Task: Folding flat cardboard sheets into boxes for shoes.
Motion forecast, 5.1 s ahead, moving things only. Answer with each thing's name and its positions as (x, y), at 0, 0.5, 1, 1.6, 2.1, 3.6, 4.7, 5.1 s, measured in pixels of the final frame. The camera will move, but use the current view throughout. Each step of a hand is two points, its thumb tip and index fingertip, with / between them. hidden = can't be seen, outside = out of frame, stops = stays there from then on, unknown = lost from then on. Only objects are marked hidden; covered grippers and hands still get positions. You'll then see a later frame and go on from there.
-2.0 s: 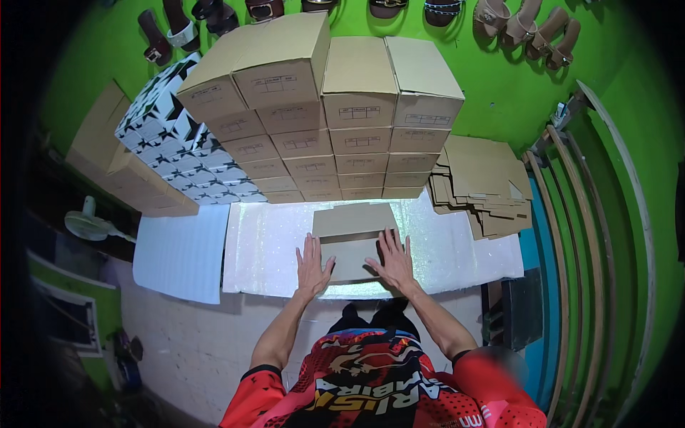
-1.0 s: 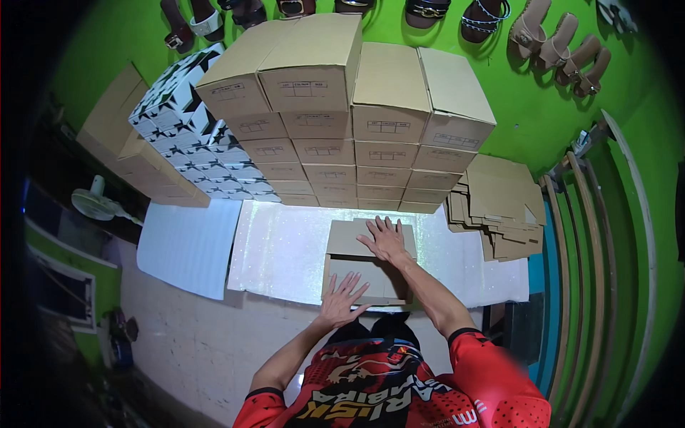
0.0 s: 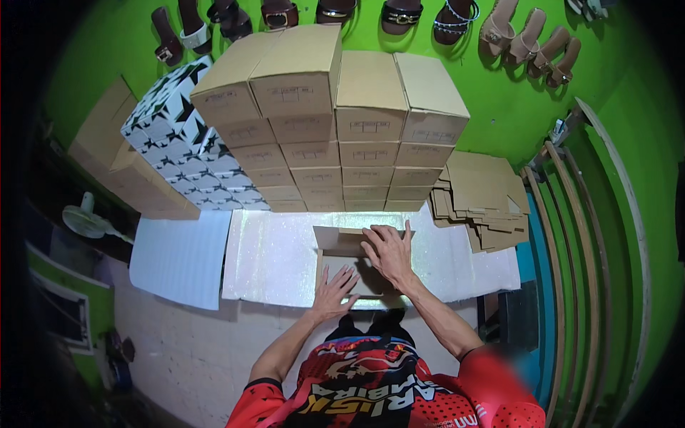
brown cardboard shoe box: (359, 263) (363, 272) (363, 269) (362, 268) (358, 264) (359, 265) (385, 183) (379, 97)
left hand: (359, 297)/(360, 276) (342, 318)/(335, 297) (345, 294)/(349, 271) (350, 293)/(353, 269) (346, 292)/(345, 266) (354, 283)/(344, 262) (367, 265)/(369, 237) (364, 178)/(362, 148)
right hand: (367, 246)/(368, 230) (373, 296)/(378, 279) (376, 296)/(379, 275) (368, 295)/(369, 273) (357, 268)/(366, 243) (363, 305)/(373, 284) (394, 263)/(382, 253) (398, 177)/(388, 155)

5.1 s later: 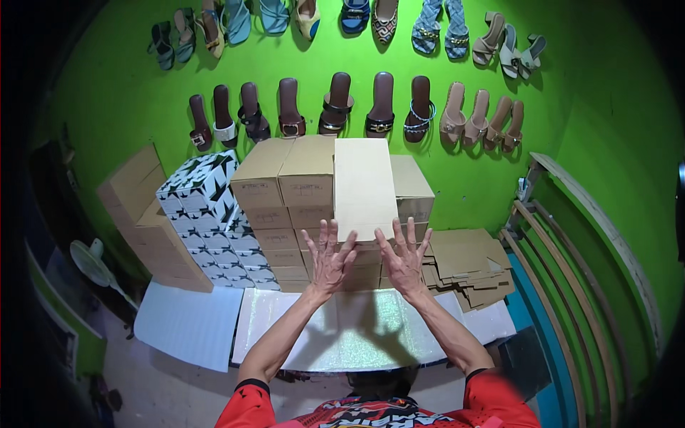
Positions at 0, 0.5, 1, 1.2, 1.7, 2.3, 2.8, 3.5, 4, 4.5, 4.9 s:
brown cardboard shoe box: (364, 193) (362, 181) (360, 170) (359, 168) (359, 163) (358, 170) stops
brown foldable cardboard box blank: (468, 253) (468, 253) (468, 253) (468, 253) (468, 253) (468, 253) (468, 248) (459, 275) (412, 334) (386, 341) (384, 336)
left hand: (357, 253)/(354, 229) (368, 237)/(366, 205) (363, 221)/(362, 186) (360, 215)/(360, 182) (353, 211)/(352, 182) (418, 325)/(428, 304) (452, 285)/(446, 266) (450, 318)/(441, 304) (384, 360)/(382, 355) (365, 385)/(362, 387) (370, 371)/(368, 377)
right hand: (383, 250)/(373, 233) (374, 218)/(377, 193) (362, 206)/(365, 177) (362, 201)/(365, 172) (361, 196)/(366, 170) (442, 292)/(450, 278) (464, 265)/(469, 254) (452, 299)/(461, 285) (402, 378)/(409, 354) (393, 385)/(384, 363) (386, 371)/(383, 361)

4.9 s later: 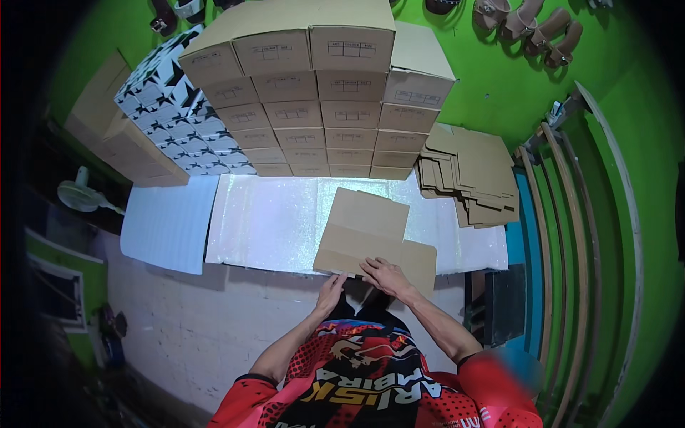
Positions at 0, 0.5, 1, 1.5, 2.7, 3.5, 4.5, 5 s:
brown foldable cardboard box blank: (366, 238) (375, 225) (352, 240) (341, 240) (382, 235) (377, 237) (352, 244) (343, 240)
left hand: (346, 276)/(345, 279) (319, 257)/(325, 259) (330, 252)/(315, 248) (327, 257)/(303, 240) (332, 226)/(325, 209) (336, 213)/(315, 187) (298, 236)/(296, 230) (313, 227)/(291, 202)
right hand: (363, 278)/(362, 264) (370, 242)/(369, 235) (332, 229)/(325, 207) (350, 231)/(325, 221) (372, 276)/(364, 267) (344, 263)/(343, 236) (365, 261)/(356, 247) (354, 262)/(359, 238)

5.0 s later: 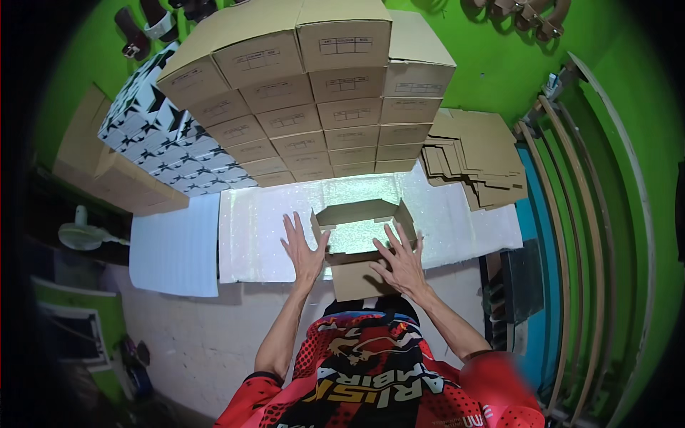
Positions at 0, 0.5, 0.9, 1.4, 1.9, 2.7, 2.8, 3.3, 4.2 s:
left hand: (326, 233)/(300, 211) (353, 242)/(343, 210) (347, 255)/(315, 230) unknown
right hand: (373, 264)/(375, 239) (360, 234)/(365, 204) (372, 250)/(379, 218) (352, 264)/(353, 238) (360, 255)/(366, 228) (350, 230)/(360, 203) (366, 222)/(382, 196) (382, 221)/(402, 196) (366, 251)/(371, 227)

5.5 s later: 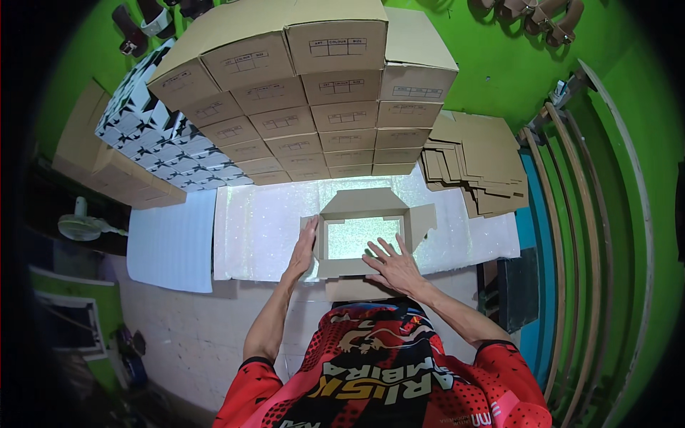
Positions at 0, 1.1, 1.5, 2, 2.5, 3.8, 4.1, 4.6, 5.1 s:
left hand: (313, 232)/(318, 218) (329, 231)/(326, 235) (356, 251)/(351, 226) unknown
right hand: (368, 278)/(363, 254) (355, 264)/(357, 237) (360, 264)/(360, 239) (365, 271)/(366, 246) (404, 246)/(426, 222) (383, 263)/(403, 233) (378, 250)/(398, 223) unknown

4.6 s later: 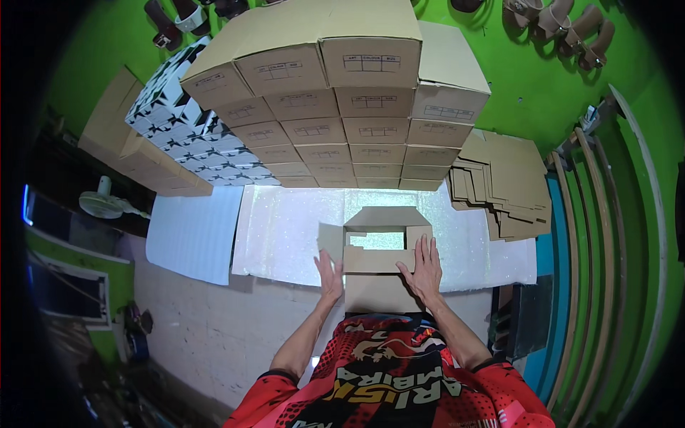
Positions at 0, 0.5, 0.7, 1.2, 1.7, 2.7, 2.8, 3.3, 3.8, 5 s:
left hand: (343, 261)/(326, 244) (371, 249)/(349, 222) (368, 273)/(349, 246) (365, 254)/(351, 229) (355, 248)/(344, 227) (361, 250)/(348, 226) (361, 249)/(347, 226) (360, 250)/(353, 228) (369, 252)/(359, 228) (379, 275)/(364, 250)

